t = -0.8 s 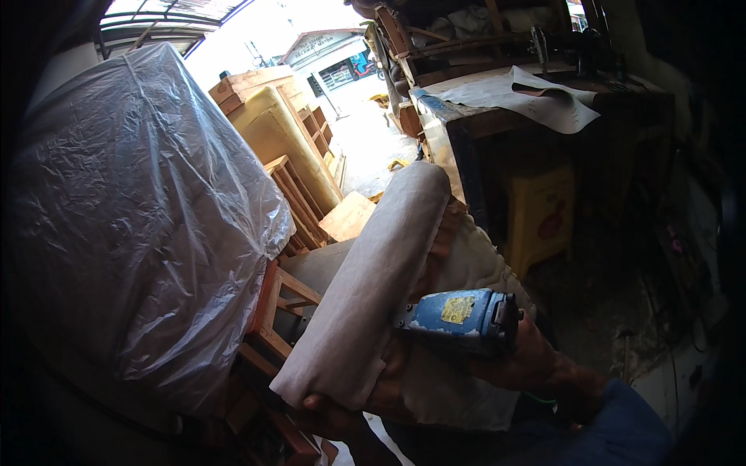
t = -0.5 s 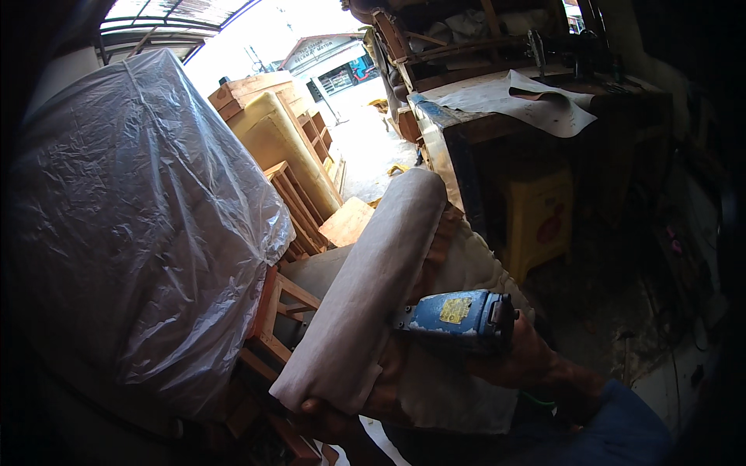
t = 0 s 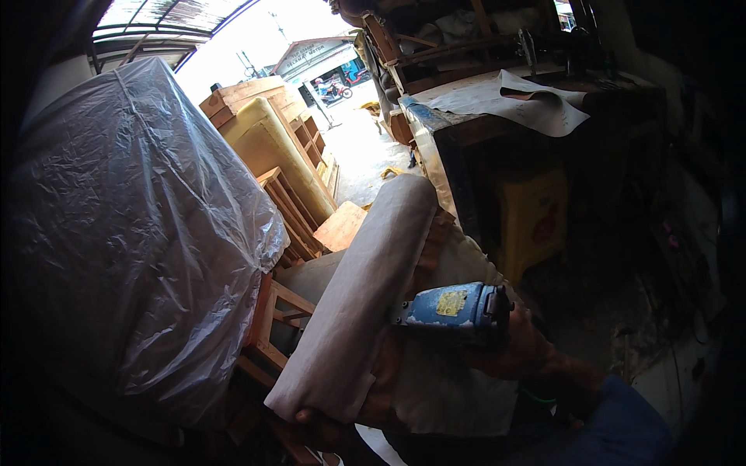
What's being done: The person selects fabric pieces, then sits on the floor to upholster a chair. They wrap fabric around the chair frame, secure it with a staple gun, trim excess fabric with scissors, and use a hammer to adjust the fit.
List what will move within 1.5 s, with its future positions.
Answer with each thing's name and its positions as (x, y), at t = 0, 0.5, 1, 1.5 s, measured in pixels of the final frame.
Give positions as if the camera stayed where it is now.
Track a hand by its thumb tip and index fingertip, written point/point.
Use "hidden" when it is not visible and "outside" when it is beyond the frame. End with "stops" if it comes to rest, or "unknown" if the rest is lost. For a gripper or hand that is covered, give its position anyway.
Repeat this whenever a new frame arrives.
blue pneumatic staple gun: (455, 311) (458, 295) (460, 280) (465, 264)
left hand: (303, 399)/(268, 405) (298, 416)/(281, 403) (283, 420)/(279, 407) (297, 421)/(287, 410)
right hand: (457, 354)/(451, 319) (460, 340)/(455, 307) (469, 323)/(456, 293) (468, 307)/(462, 277)

